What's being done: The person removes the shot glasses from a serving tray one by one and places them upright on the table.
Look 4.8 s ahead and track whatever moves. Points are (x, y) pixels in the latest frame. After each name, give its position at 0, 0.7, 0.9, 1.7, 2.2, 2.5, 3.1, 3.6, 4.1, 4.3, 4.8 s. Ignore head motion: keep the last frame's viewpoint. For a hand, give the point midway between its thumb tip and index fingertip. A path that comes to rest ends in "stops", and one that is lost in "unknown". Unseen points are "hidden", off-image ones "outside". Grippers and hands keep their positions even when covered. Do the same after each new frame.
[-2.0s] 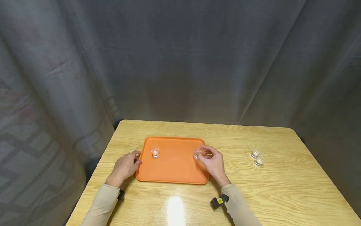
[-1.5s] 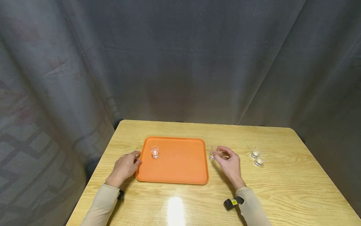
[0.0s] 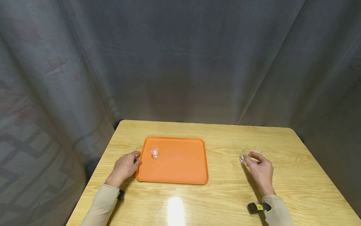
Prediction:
right hand: (250, 155) (250, 156) (251, 155) (239, 149) (224, 147) (213, 146) (190, 151) (170, 155) (157, 153) stops

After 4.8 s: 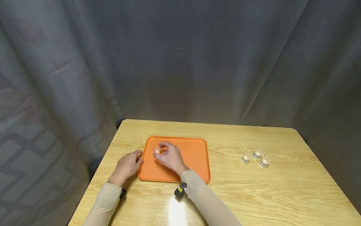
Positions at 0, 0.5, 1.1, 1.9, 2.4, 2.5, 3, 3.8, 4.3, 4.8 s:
clear shot glass: (157, 150) (157, 150) (157, 151) (163, 151) (169, 152) (170, 152) (183, 153) (202, 154) (214, 154) (226, 155)
right hand: (157, 151) (157, 151) (157, 152) (164, 152) (170, 153) (172, 153) (184, 152) (206, 152) (219, 152) (232, 152)

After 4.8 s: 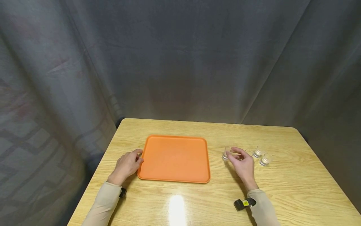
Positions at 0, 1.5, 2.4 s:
clear shot glass: (226, 154) (245, 161) (257, 164)
right hand: (232, 152) (251, 160) (265, 163)

